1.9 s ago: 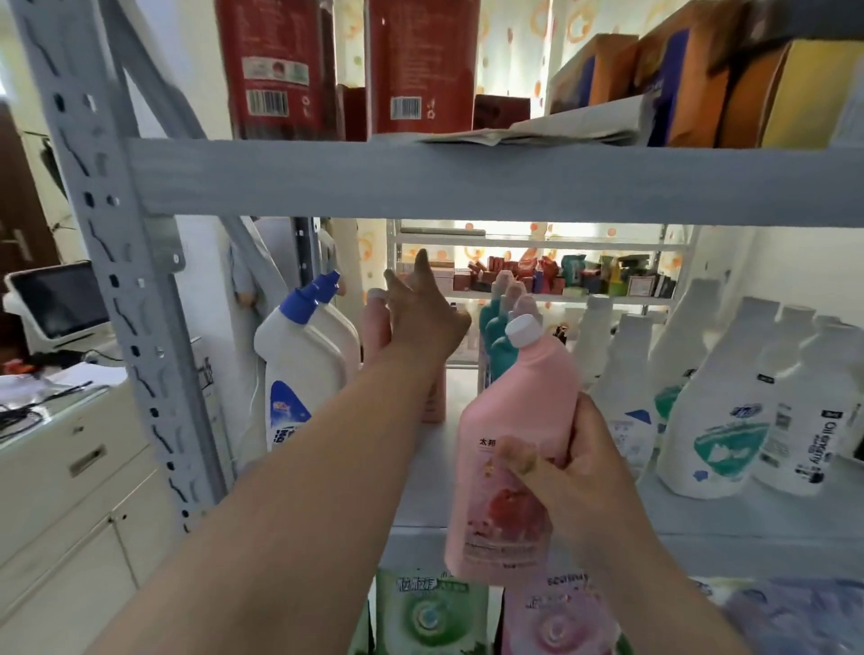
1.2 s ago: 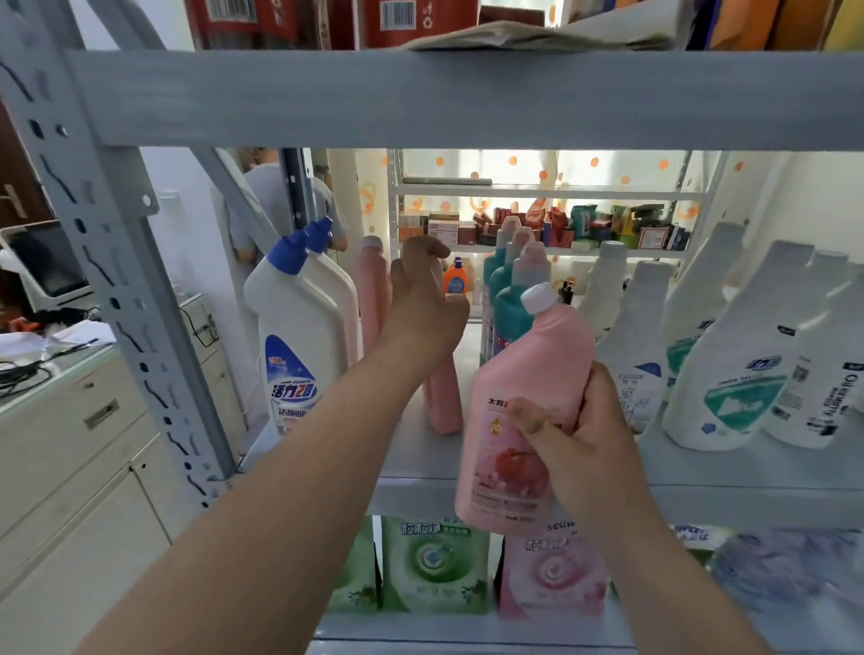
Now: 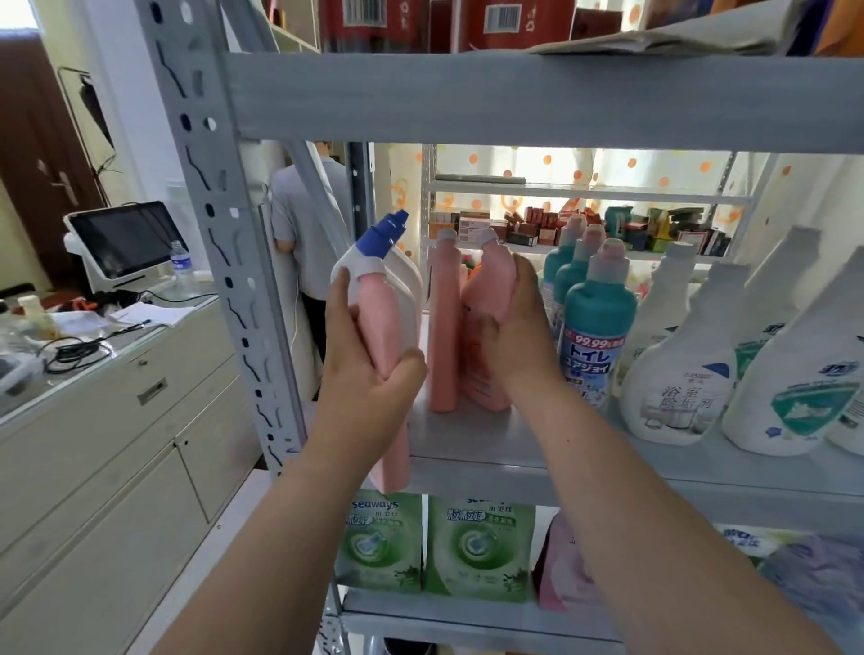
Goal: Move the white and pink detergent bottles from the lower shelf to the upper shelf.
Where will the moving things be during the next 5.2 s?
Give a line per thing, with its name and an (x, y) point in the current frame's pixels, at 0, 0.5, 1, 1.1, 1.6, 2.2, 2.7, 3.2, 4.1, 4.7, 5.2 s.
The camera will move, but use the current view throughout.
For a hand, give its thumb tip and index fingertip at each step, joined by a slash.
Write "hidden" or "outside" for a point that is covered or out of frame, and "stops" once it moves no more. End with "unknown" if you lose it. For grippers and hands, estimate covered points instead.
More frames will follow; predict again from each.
pink angled-neck detergent bottle: (487, 321) (472, 311) (471, 268) (471, 268) (471, 268) hidden hidden hidden hidden hidden hidden
pink angled-neck detergent bottle: (383, 371) (375, 378) (388, 375) (389, 376) (394, 386) (456, 611) outside outside outside outside outside
pink angled-neck detergent bottle: (444, 324) (444, 324) (438, 321) (441, 319) (470, 313) (467, 375) stops
left hand: (410, 353)/(353, 260) (427, 406)/(366, 323) (413, 402)/(369, 327) (417, 403)/(371, 336) (423, 427)/(381, 388) outside/(435, 615) outside outside outside outside outside
right hand: (489, 305)/(505, 248) (491, 283)/(476, 247) (424, 299)/(448, 281) (424, 320)/(451, 292) (497, 327)/(510, 293) (484, 583)/(475, 547) outside outside outside outside outside

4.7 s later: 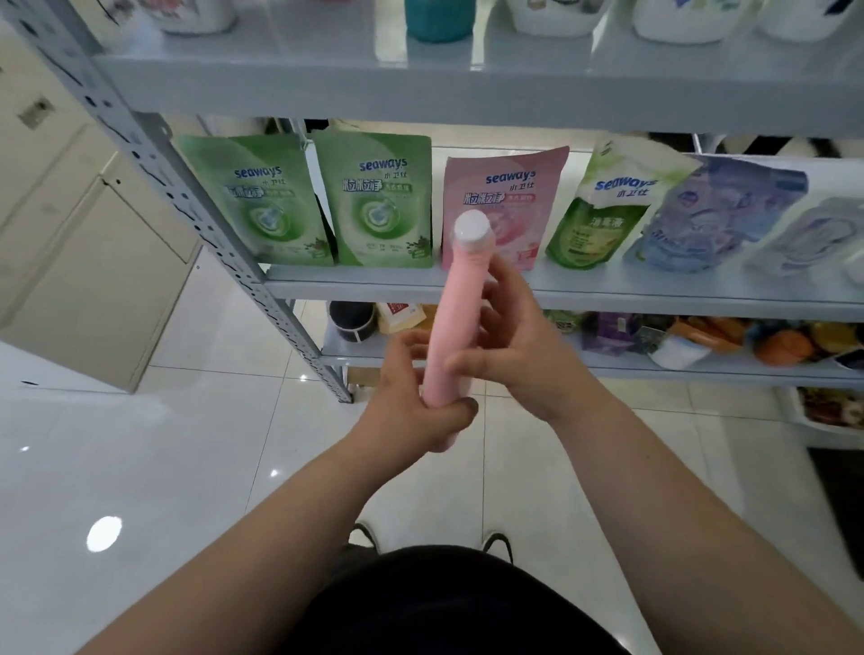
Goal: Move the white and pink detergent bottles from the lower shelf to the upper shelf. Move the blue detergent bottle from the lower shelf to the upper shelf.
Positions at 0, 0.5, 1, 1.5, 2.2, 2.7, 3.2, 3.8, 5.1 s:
pink angled-neck detergent bottle: (455, 324) (373, 320) (293, 341) (274, 368) (227, 256) (269, 149) outside outside outside
teal bottle with pink cap: (440, 19) (440, 19) (440, 19) (440, 19) (440, 19) (440, 19) (440, 19) (440, 19) outside
left hand: (476, 402)/(443, 339) (366, 317)/(393, 373) (275, 349)/(285, 343) (254, 374)/(260, 365) (217, 293)/(214, 276) (208, 214)/(235, 196) outside (262, 130)/(234, 65) outside
right hand: (445, 359)/(460, 258) (372, 257)/(370, 272) (318, 234)/(332, 246) (316, 219)/(336, 282) (184, 225)/(261, 203) (269, 95)/(290, 97) outside outside (540, 55)/(537, 76)

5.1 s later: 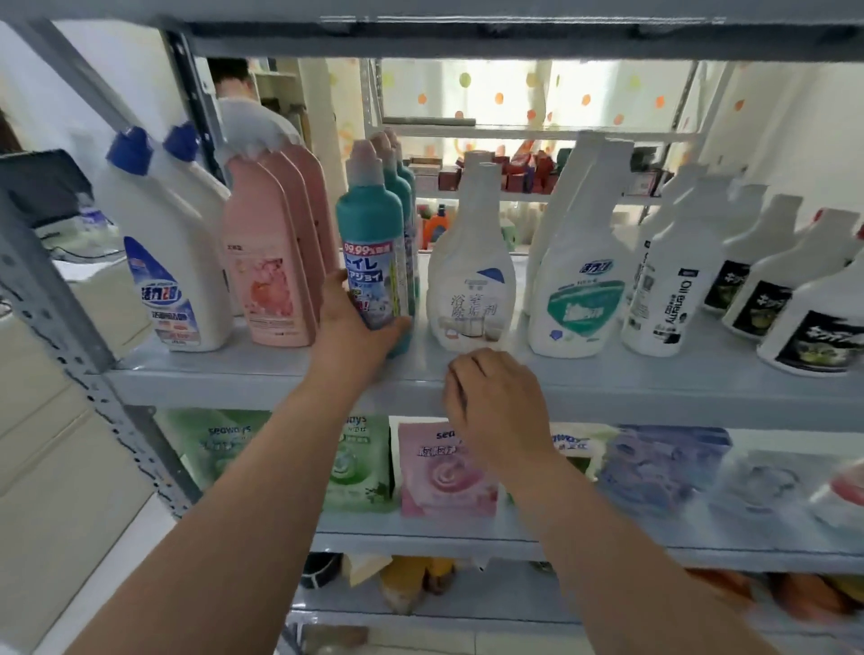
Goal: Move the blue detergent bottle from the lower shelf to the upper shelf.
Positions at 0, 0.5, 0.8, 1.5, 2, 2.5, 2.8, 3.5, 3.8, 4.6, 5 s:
teal bottle with pink cap: (374, 254) (393, 327) (373, 470) (270, 641) (344, 625) (431, 599) (397, 595) (363, 649) outside (228, 532) (378, 344)
left hand: (406, 317)/(351, 269) (421, 425)/(397, 350) (337, 509)/(407, 512) (238, 628)/(292, 638) (309, 631)/outside outside/(407, 585) outside/(389, 620) outside outside/(303, 624) (183, 575)/(209, 513) (320, 393)/(343, 350)
right hand: (456, 373)/(460, 380) (447, 378)/(431, 357) (381, 447)/(384, 445) (281, 612)/(301, 536) (346, 567)/(354, 548) (430, 517)/(416, 529) (393, 652)/(396, 535) (350, 598)/(372, 545) outside/(299, 625) (208, 576)/(264, 499) (365, 385)/(399, 326)

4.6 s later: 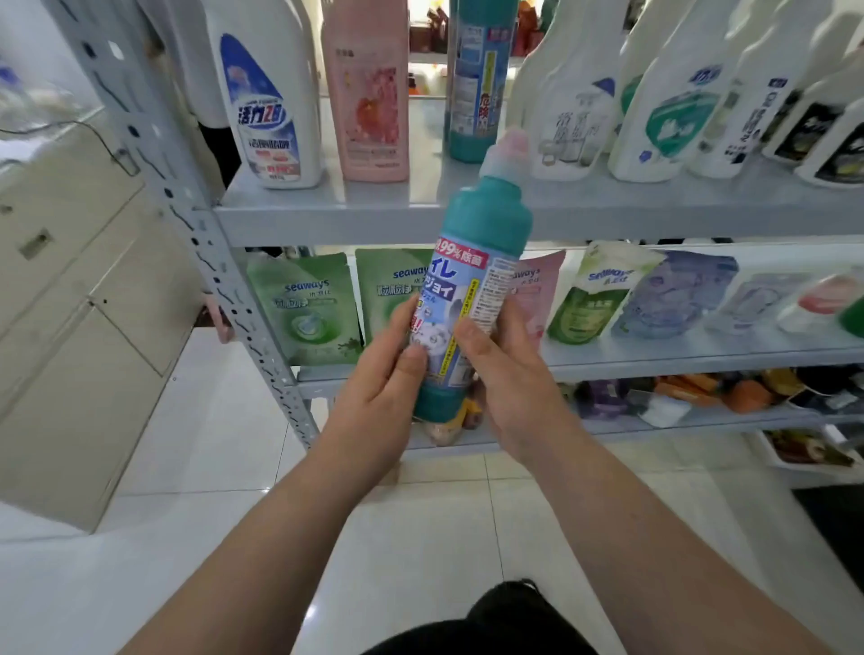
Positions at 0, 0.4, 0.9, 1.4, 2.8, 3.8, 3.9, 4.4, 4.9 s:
teal bottle with pink cap: (467, 286) (584, 111) (605, 70) (571, 69) (458, 102) stops
teal bottle with pink cap: (479, 78) (479, 78) (483, 34) (461, 78) (423, 199) (536, 339) (540, 341) (547, 336) (528, 328)
left hand: (417, 333)/(420, 289) (508, 177)/(514, 142) (525, 116)/(470, 58) (491, 170)/(446, 116) (424, 295)/(402, 230) (552, 356)/(530, 344) (544, 343)/(532, 353) (526, 357)/(551, 355) (506, 343)/(532, 358)
right hand: (453, 323)/(456, 280) (558, 163)/(572, 113) (571, 134)/(611, 64) (542, 125)/(579, 65) (467, 228)/(438, 211) (536, 331)/(530, 287) (547, 305)/(526, 290) (549, 302)/(522, 295) (521, 319)/(539, 252)

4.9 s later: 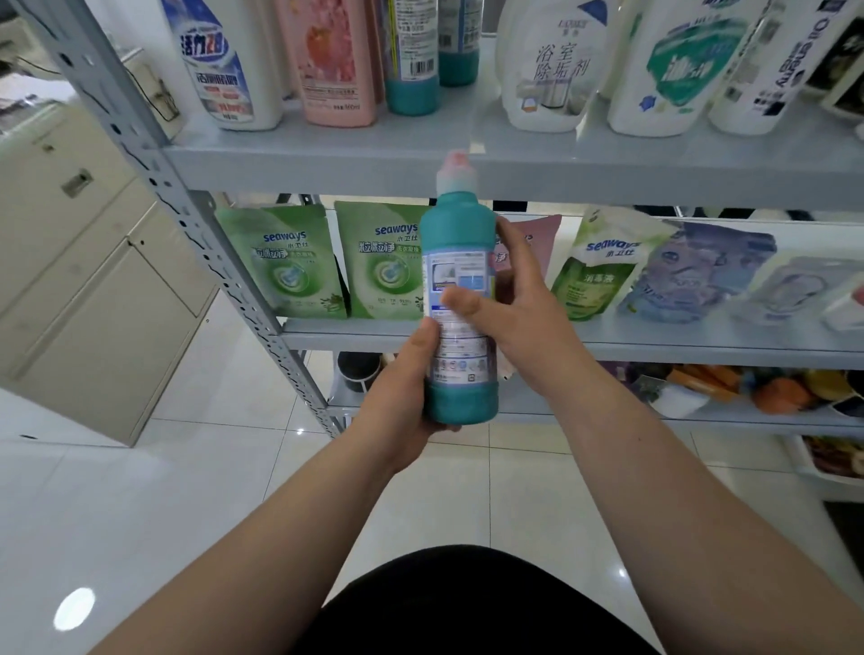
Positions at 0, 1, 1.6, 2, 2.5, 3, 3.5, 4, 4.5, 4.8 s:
teal bottle with pink cap: (459, 297) (505, 279) (442, 364) (464, 323) (416, 283) (445, 259) (612, 23) outside (597, 36) (565, 44)
teal bottle with pink cap: (459, 41) (459, 41) (459, 41) (459, 41) (459, 41) (459, 41) (459, 41) (471, 18) (479, 21) (479, 22)
left hand: (431, 312)/(472, 331) (474, 351)/(481, 343) (436, 381)/(415, 329) (433, 364)/(488, 393) (379, 338)/(410, 335) (392, 310)/(400, 307) outside outside outside outside
right hand: (439, 286)/(481, 214) (519, 254)/(466, 258) (432, 412)/(426, 319) (481, 307)/(412, 290) (444, 245)/(412, 254) (464, 217)/(434, 232) outside outside (602, 10)/outside (571, 14)/outside

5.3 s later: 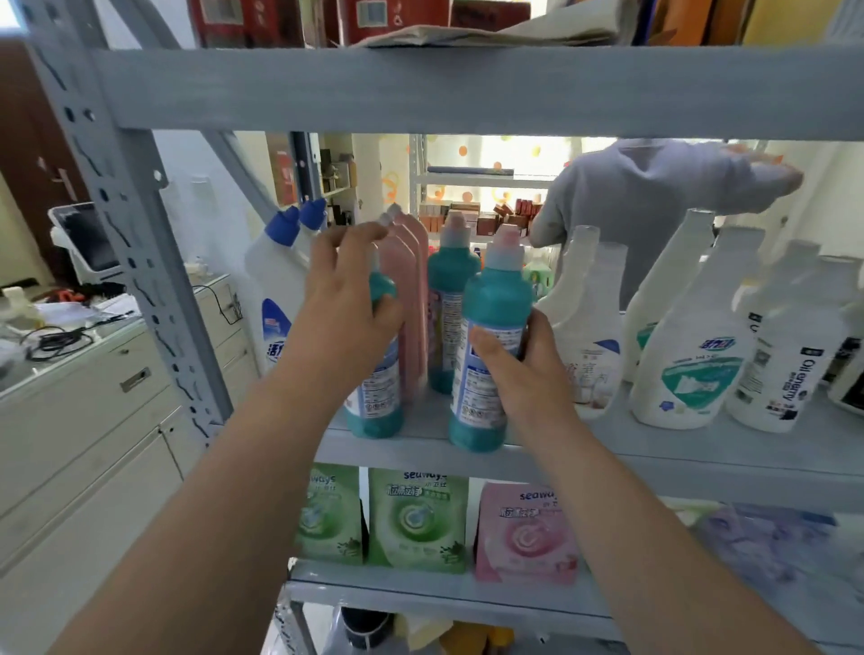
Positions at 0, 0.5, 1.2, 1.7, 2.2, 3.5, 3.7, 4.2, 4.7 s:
teal bottle with pink cap: (450, 297) (450, 297) (442, 262) hidden hidden (558, 351) (558, 351) (558, 351) hidden
teal bottle with pink cap: (489, 348) (452, 333) (452, 330) (488, 305) (481, 301) (484, 319) stops
teal bottle with pink cap: (374, 351) (360, 341) (371, 343) (399, 343) (404, 345) (525, 584) (588, 632) outside outside
left hand: (385, 296)/(380, 231) (378, 353)/(328, 293) (387, 358)/(345, 309) (419, 362)/(380, 306) (422, 376)/(383, 313) outside/(539, 614) outside outside outside
right hand: (471, 330)/(494, 310) (413, 322)/(469, 285) (426, 263)/(424, 256) (462, 236)/(470, 237) (466, 261)/(494, 245) (542, 652)/(533, 565) outside/(590, 619) outside outside

